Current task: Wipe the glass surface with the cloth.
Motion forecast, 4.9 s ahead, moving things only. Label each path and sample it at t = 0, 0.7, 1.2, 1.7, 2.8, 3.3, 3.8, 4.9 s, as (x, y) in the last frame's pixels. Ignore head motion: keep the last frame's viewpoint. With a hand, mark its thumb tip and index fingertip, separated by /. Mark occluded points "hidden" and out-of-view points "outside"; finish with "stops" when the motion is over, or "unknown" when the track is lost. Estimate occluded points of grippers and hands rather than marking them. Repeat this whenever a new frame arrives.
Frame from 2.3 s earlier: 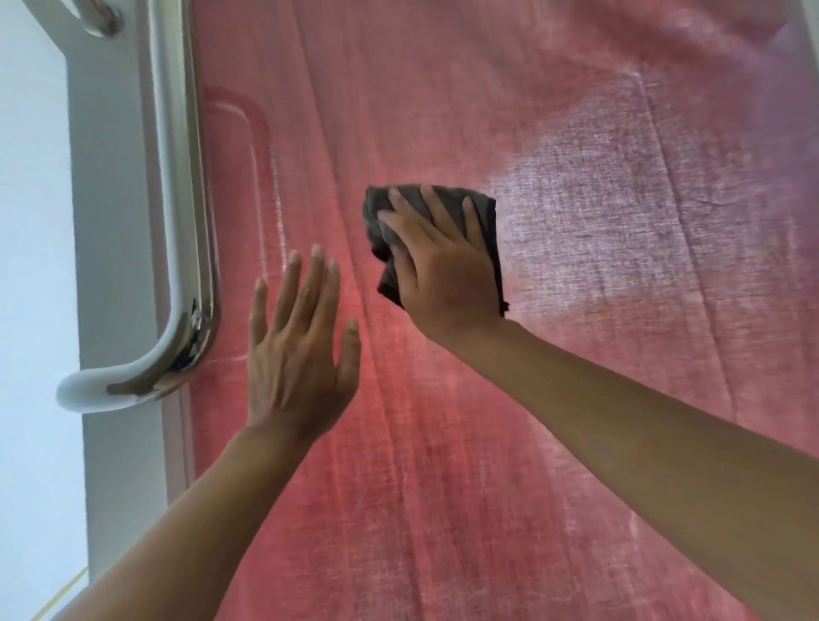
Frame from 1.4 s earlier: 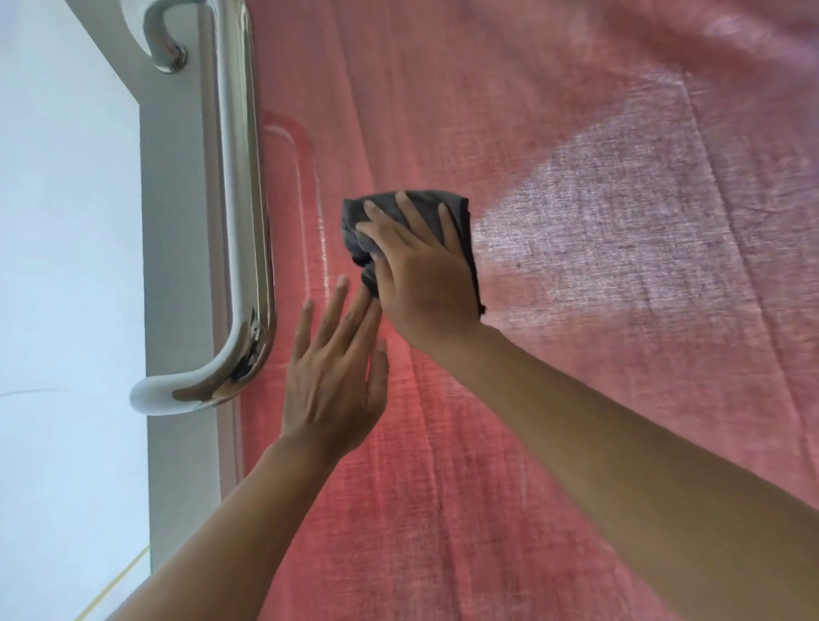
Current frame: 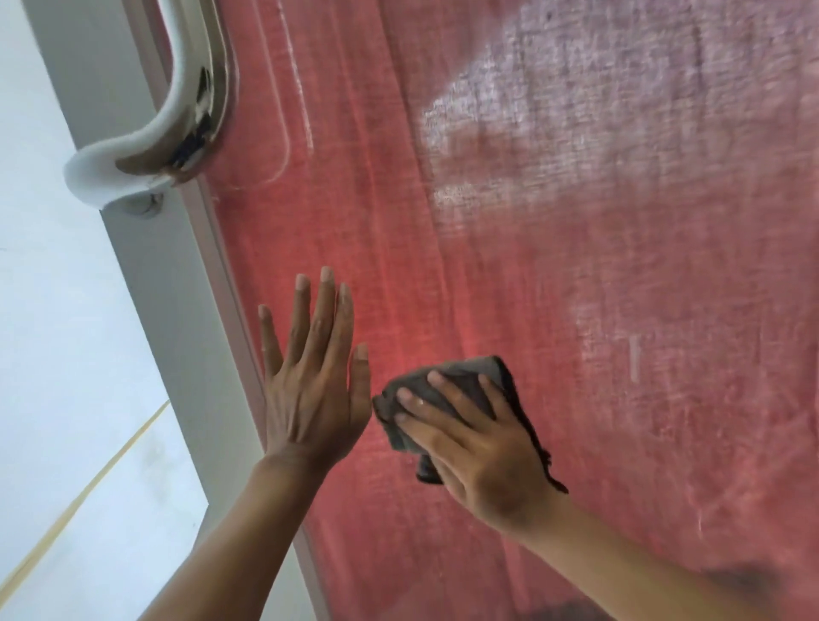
dark gray cleaning cloth: (461, 417) (554, 358) (551, 369) (501, 368) (705, 371) (767, 334) outside outside
left hand: (354, 340)/(334, 280) (365, 369)/(342, 314) (370, 371)/(342, 318) (414, 373)/(406, 321) (527, 363)/(529, 312) (603, 327)/(624, 282) (679, 303)/(697, 253) (764, 298)/(783, 247)
right hand: (427, 428)/(402, 398) (513, 352)/(511, 318) (507, 364)/(502, 332) (465, 365)/(451, 336) (671, 367)/(664, 330) (734, 326)/(729, 288) outside outside

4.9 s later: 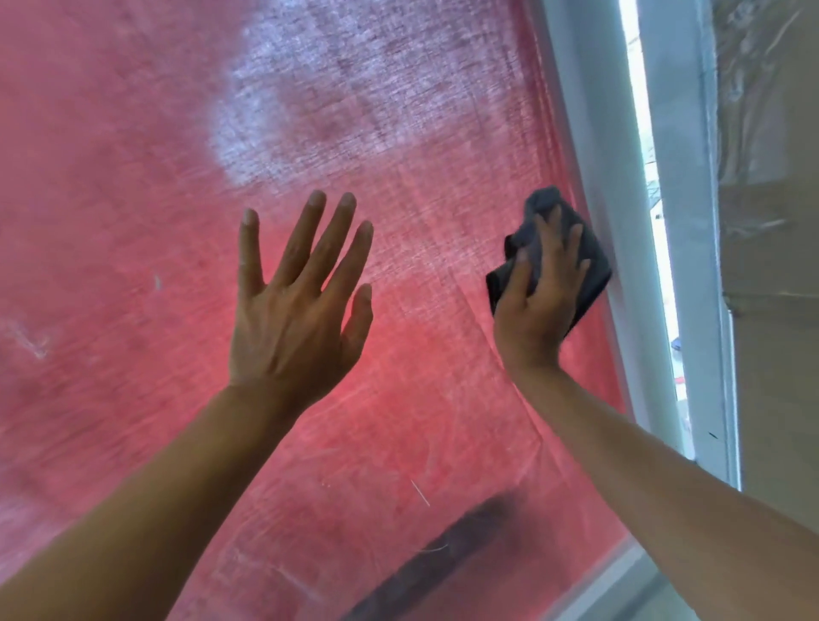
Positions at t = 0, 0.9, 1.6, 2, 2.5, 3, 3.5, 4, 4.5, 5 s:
dark gray cleaning cloth: (550, 261) (521, 326) (569, 358) (567, 374) (576, 362) (601, 395) (592, 420) (591, 426) (544, 414) (482, 454)
left hand: (356, 277)/(353, 217) (359, 289)/(354, 232) (459, 334)/(471, 289) (495, 339)/(510, 297) (501, 343)/(512, 300) (508, 349)/(520, 305) (510, 352)/(523, 307) (512, 359)/(526, 319) (460, 382)/(478, 349) (436, 397)/(451, 362)
right hand: (523, 253)/(533, 219) (499, 324)/(499, 288) (561, 351)/(579, 317) (547, 366)/(551, 332) (554, 356)/(557, 326) (590, 387)/(605, 359) (586, 407)/(606, 383) (579, 410)/(595, 384) (521, 402)/(532, 371) (458, 446)/(461, 414)

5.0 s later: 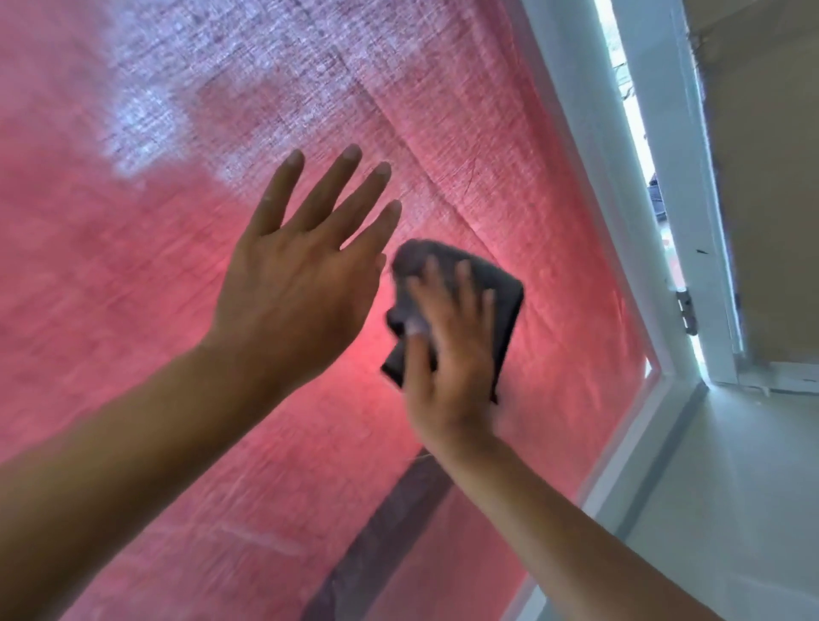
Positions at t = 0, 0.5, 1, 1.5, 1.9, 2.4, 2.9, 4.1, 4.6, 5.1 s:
dark gray cleaning cloth: (453, 316) (417, 361) (425, 357) (439, 340) (390, 399) (438, 357) (364, 395) (305, 569) (268, 586) outside
left hand: (369, 244)/(379, 196) (324, 286)/(325, 220) (325, 284)/(325, 219) (326, 284)/(326, 219) (309, 300)/(312, 235) (297, 331)/(296, 274) (220, 449)/(182, 381) (33, 615)/outside outside outside
right hand: (422, 316)/(415, 275) (391, 368)/(372, 328) (400, 358)/(380, 319) (416, 340)/(405, 293) (367, 404)/(345, 362) (414, 360)/(396, 321) (336, 418)/(292, 399) (281, 602)/(227, 617) outside outside

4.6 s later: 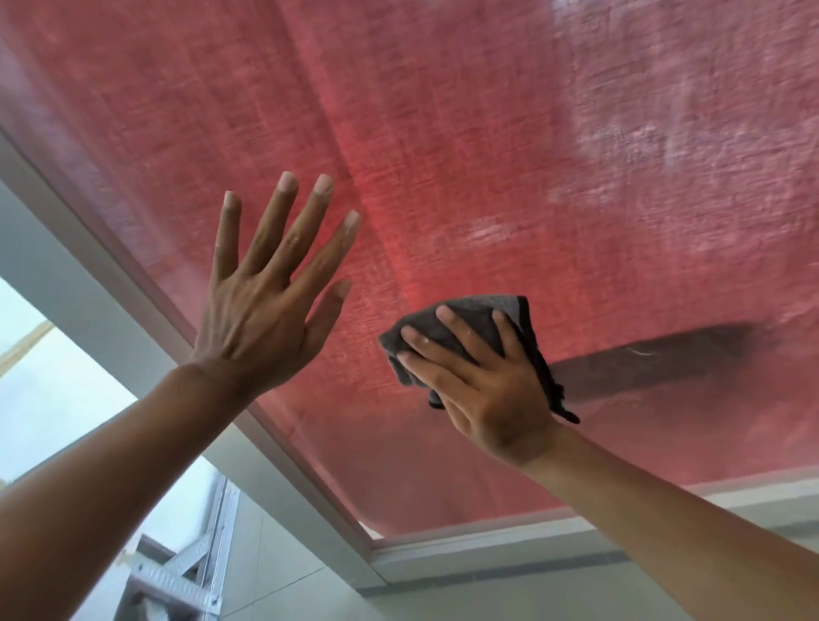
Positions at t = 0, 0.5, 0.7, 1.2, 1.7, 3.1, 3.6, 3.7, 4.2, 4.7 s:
dark gray cleaning cloth: (468, 351) (429, 354) (412, 333) (352, 308) (381, 218) (531, 361) (618, 364) (651, 384) (739, 360) (794, 316)
left hand: (337, 270)/(336, 203) (318, 271)/(332, 222) (267, 279)/(279, 227) (262, 284)/(267, 225) (269, 285)/(265, 220) (454, 300)/(492, 263) (568, 289)/(617, 255) (589, 296)/(633, 262) (688, 281)/(731, 246) (726, 276)/(786, 247)
right hand: (435, 360)/(407, 337) (400, 348)/(383, 315) (379, 319)/(378, 280) (324, 296)/(326, 250) (339, 206)/(343, 155) (505, 351)/(525, 311) (596, 347)/(629, 313) (637, 365)/(676, 339) (723, 347)/(774, 316) (765, 302)/(814, 265)

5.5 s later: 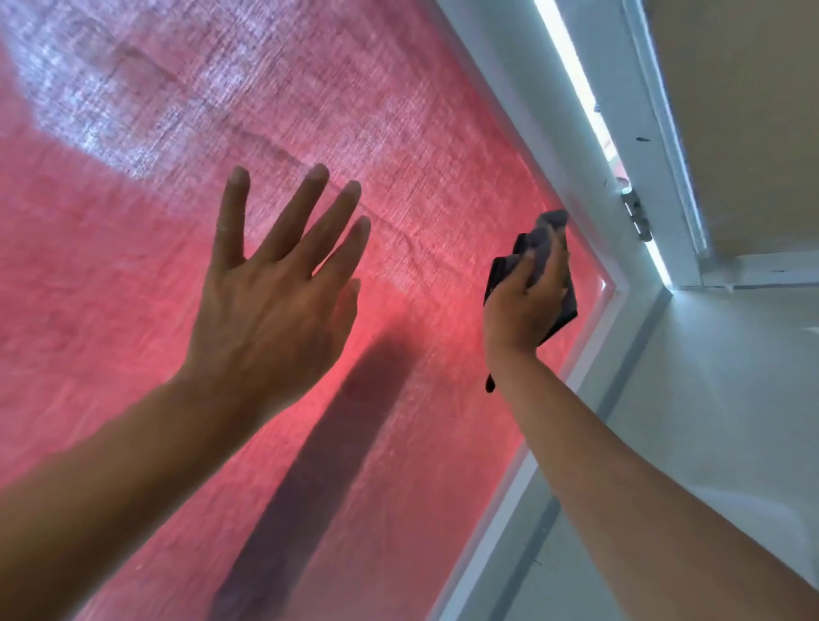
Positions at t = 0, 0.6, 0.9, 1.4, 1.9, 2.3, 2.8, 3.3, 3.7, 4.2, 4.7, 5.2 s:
dark gray cleaning cloth: (532, 282) (545, 271) (509, 253) (505, 265) (482, 289) (425, 349) (418, 399) (376, 451) (445, 466) (401, 485) (294, 504) (211, 575)
left hand: (345, 269)/(350, 212) (426, 255)/(431, 195) (421, 251)/(429, 199) (425, 254)/(430, 200) (426, 257)/(430, 205) (345, 381)/(356, 329) (325, 410)/(333, 356) (269, 497)/(279, 445) (279, 501)/(280, 444) (213, 566)/(218, 507) (180, 573)/(173, 515) outside
right hand: (535, 259)/(553, 229) (540, 260)/(551, 223) (494, 256)/(486, 220) (486, 263)/(478, 229) (461, 284)/(455, 247) (396, 354)/(390, 311) (401, 402)/(400, 360) (358, 455)/(352, 413) (438, 460)/(452, 422) (386, 485)/(394, 442) (266, 521)/(236, 485) outside

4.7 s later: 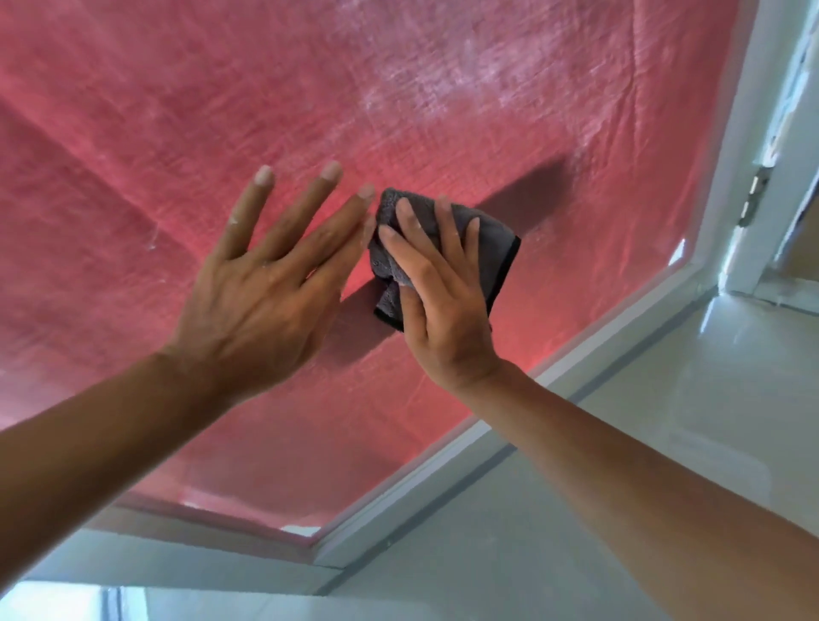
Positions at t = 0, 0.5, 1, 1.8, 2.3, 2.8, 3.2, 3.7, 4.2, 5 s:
dark gray cleaning cloth: (443, 259) (348, 283) (317, 273) (322, 353) (316, 326) (322, 382) (266, 375) (282, 351) (275, 356) (247, 400)
left hand: (331, 264)/(353, 205) (230, 365)/(143, 296) (233, 381)/(143, 326) (245, 414)/(171, 380) (297, 378)/(280, 362) (324, 366)/(268, 374) (288, 331)/(204, 388) (317, 335)/(233, 340) (286, 335)/(203, 354) (241, 380)/(164, 421)
right hand: (412, 261)/(394, 220) (320, 315)/(297, 316) (287, 307)/(257, 313) (322, 371)/(274, 382) (311, 358)/(299, 350) (336, 244)/(278, 230) (337, 245)/(273, 230) (337, 232)/(272, 216) (338, 224)/(276, 205) (187, 256)/(116, 253)

